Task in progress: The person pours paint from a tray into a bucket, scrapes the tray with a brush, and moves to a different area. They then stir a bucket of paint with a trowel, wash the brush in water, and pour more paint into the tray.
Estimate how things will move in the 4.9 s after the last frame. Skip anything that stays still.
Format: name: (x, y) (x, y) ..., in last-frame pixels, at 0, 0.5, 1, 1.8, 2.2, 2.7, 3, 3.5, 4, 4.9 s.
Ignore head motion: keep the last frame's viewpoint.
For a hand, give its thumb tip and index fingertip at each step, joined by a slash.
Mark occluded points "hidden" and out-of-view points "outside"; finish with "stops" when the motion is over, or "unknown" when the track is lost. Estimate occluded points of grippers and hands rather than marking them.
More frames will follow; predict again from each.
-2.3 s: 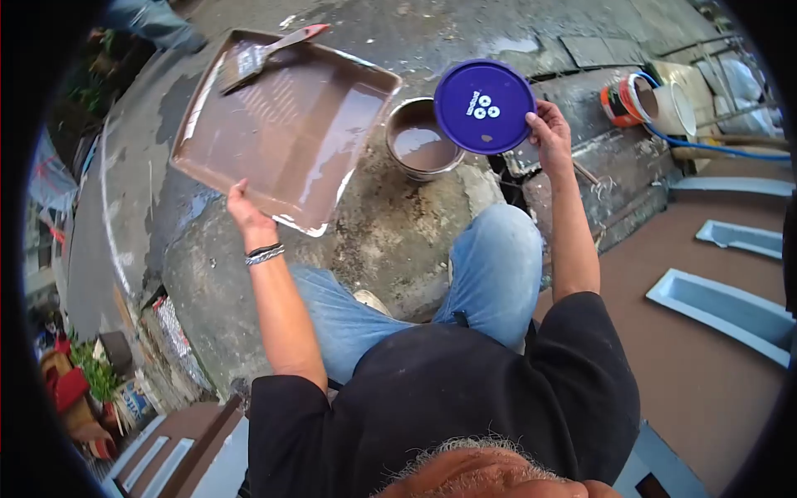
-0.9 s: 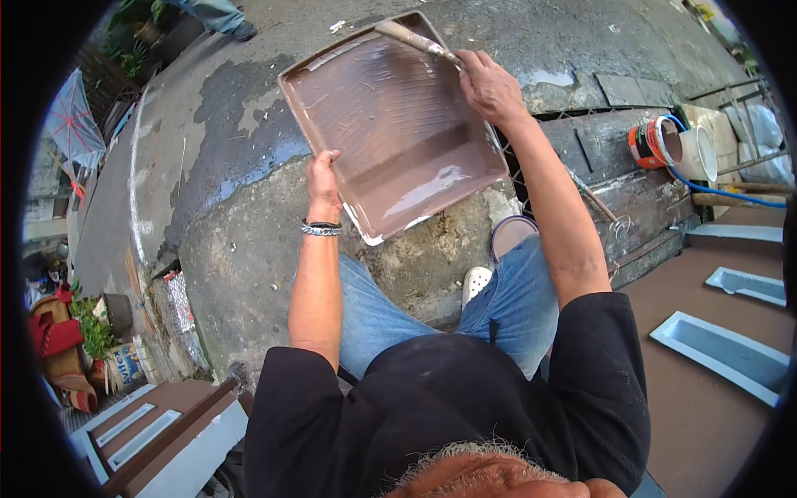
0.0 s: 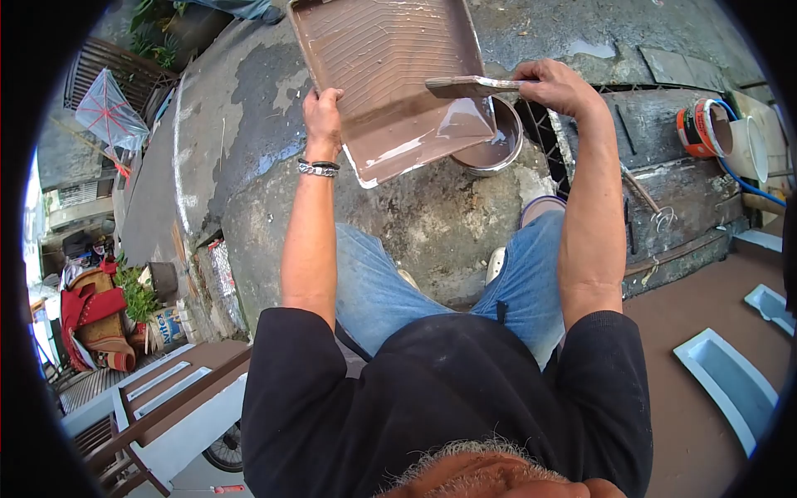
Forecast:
brown-coated paint tray: (394, 77) (395, 69) (422, 65) (420, 60) (425, 61) (432, 59) (431, 61) (435, 59) (426, 50) (449, 41)
paintbrush: (483, 86) (482, 94) (438, 105) (498, 96) (493, 80) (488, 73) (501, 97) (495, 103) (497, 104) (504, 98)
left hand: (335, 91)/(337, 82) (336, 80)/(337, 71) (360, 65)/(358, 56) (356, 63)/(353, 55) (360, 62)/(357, 53) (367, 64)/(362, 54) (364, 60)/(360, 52) (373, 60)/(366, 51) (376, 69)/(369, 61) (382, 59)/(377, 49)
right hand: (521, 91)/(519, 84) (517, 97)/(515, 91) (485, 105)/(468, 87) (541, 101)/(533, 91) (538, 89)/(534, 89) (534, 78)/(533, 86) (542, 96)/(544, 102) (525, 100)/(527, 96) (522, 104)/(524, 99) (535, 98)/(536, 92)

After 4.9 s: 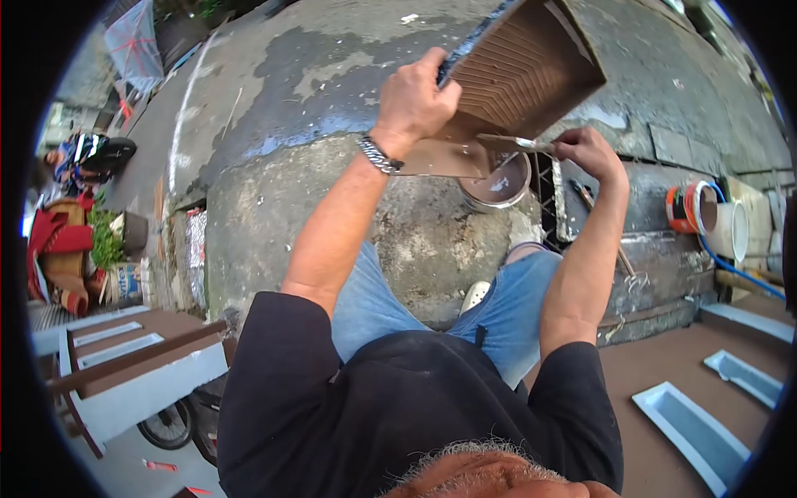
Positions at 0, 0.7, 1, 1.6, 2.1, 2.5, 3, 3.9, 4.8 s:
brown-coated paint tray: (511, 85) (524, 91) (520, 88) (499, 94) (506, 96) (522, 100) (523, 106) (504, 102) (511, 90)
left hand: (450, 80)/(446, 70) (462, 77)/(458, 65) (457, 79)/(455, 70) (434, 90)/(432, 78) (436, 97)/(435, 88) (441, 110)/(442, 98) (441, 108)/(442, 96) (426, 100)/(427, 89) (425, 100)/(427, 86)
right hand: (557, 152)/(558, 147) (539, 151)/(538, 142) (553, 149)/(554, 142) (551, 154)/(551, 152) (554, 161)/(556, 154) (551, 159)/(549, 142) (552, 164)/(553, 145) (558, 157)/(559, 150) (555, 161)/(551, 144)

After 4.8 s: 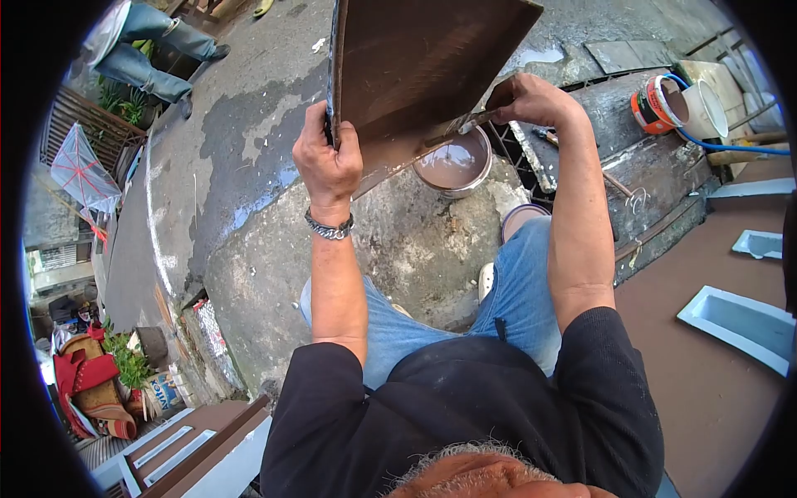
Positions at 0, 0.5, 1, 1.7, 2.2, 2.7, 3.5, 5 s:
brown-coated paint tray: (421, 72) (421, 65) (414, 65) (417, 68) (417, 69) (398, 66) (397, 68) (384, 68)
paintbrush: (470, 123) (467, 118) (466, 117) (465, 116) (461, 114) (437, 117) (452, 115) (466, 130)
left hand: (342, 121)/(338, 107) (337, 122)/(334, 107) (332, 121)/(326, 107) (333, 119)/(328, 106) (332, 121)/(326, 108) (319, 125)/(316, 110) (321, 122)/(317, 108) (313, 129)/(307, 108)
right hand: (501, 120)/(491, 106) (498, 113)/(492, 100) (496, 112)/(496, 102) (496, 112)/(490, 100) (491, 108)/(486, 96) (465, 108)/(469, 101) (475, 107)/(478, 103) (488, 127)/(492, 123)

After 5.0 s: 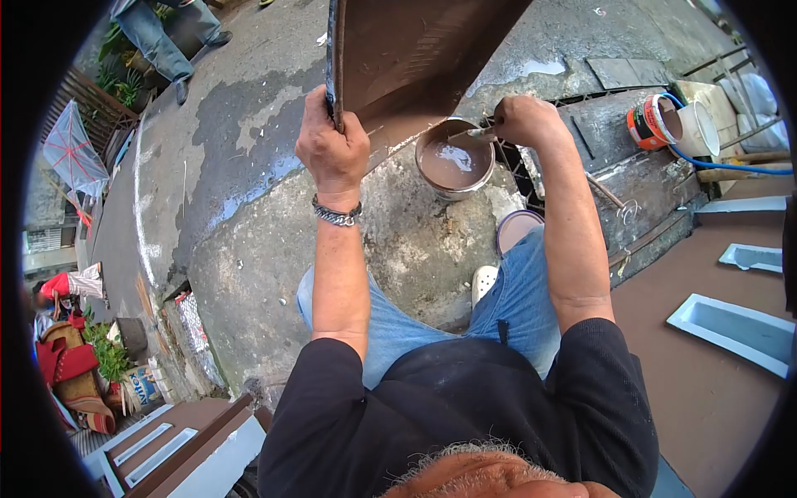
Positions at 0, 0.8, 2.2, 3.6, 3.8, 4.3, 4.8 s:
brown-coated paint tray: (417, 60) (400, 75) (396, 79) (361, 90) (353, 92) (346, 90) (332, 87)
paintbrush: (479, 131) (487, 132) (433, 130) (427, 70) (427, 62) (424, 78) (431, 98)
left hand: (336, 112)/(333, 89) (321, 119)/(319, 102) (322, 120)/(318, 104) (308, 104)/(305, 105) (304, 103)/(304, 100) (297, 104)/(298, 103) (288, 108)/(287, 104)
right hand: (502, 130)/(505, 127) (520, 136)/(517, 127) (454, 134)/(458, 128) (477, 94)/(468, 77) (467, 93)/(460, 75) (462, 106)/(458, 92) (462, 114)/(461, 106)

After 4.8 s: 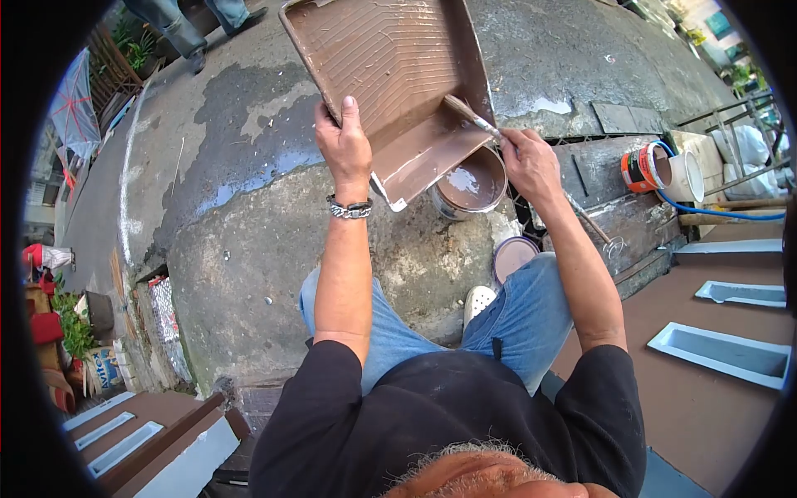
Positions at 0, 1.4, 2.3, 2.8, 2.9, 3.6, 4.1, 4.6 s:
brown-coated paint tray: (396, 87) (425, 100) (434, 104) (437, 106) (438, 104) (451, 95) (528, 113) (530, 107)
paintbrush: (479, 121) (416, 170) (429, 172) (474, 156) (483, 154) (479, 146) (497, 158) (501, 145)
left hand: (350, 97)/(343, 92) (361, 96)/(357, 89) (376, 100)/(372, 96) (386, 99)/(378, 93) (385, 99)/(376, 94) (392, 110)/(383, 99) (438, 133)/(449, 107) (442, 133)/(453, 107)
right hand: (506, 141)/(503, 133) (463, 180)/(438, 172) (476, 175)/(453, 171) (505, 169)/(492, 156) (510, 166)/(499, 155) (507, 157)/(501, 150) (512, 165)/(505, 164) (506, 159)/(512, 150)

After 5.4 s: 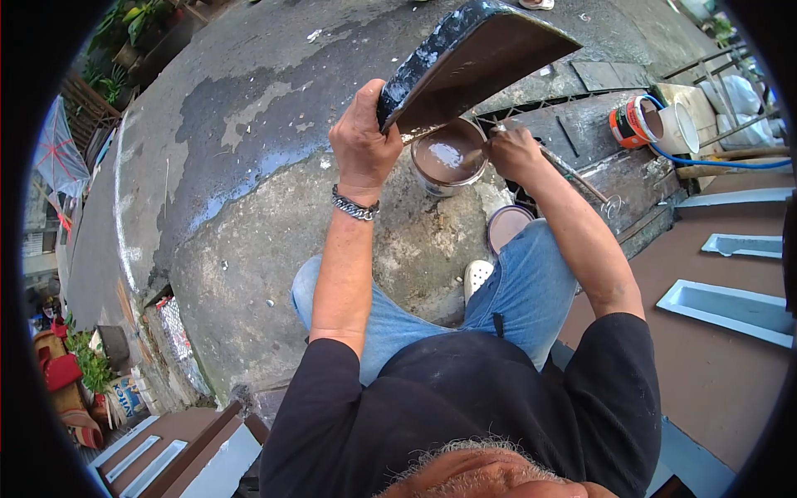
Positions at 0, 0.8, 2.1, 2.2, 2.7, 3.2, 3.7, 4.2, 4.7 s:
brown-coated paint tray: (473, 68) (445, 61) (392, 69) (398, 69) (404, 70) (440, 68) (423, 67) (407, 74) (380, 79)
paintbrush: (483, 149) (454, 113) (466, 131) (432, 140) (456, 129) (447, 135) (476, 161) (502, 159) (506, 156)
left hand: (381, 109)/(383, 80) (362, 105)/(359, 81) (334, 104)/(327, 86) (340, 104)/(333, 85) (344, 106)/(339, 86) (370, 105)/(367, 87) (359, 103)/(352, 82) (339, 100)/(333, 84) (319, 100)/(311, 86)
right hand: (490, 153)/(493, 150) (484, 125)/(477, 113) (502, 134)/(496, 129) (467, 140)/(463, 135) (480, 137)/(481, 133) (474, 144)/(469, 138) (502, 162)/(496, 161) (535, 161)/(524, 160) (532, 153)/(532, 162)

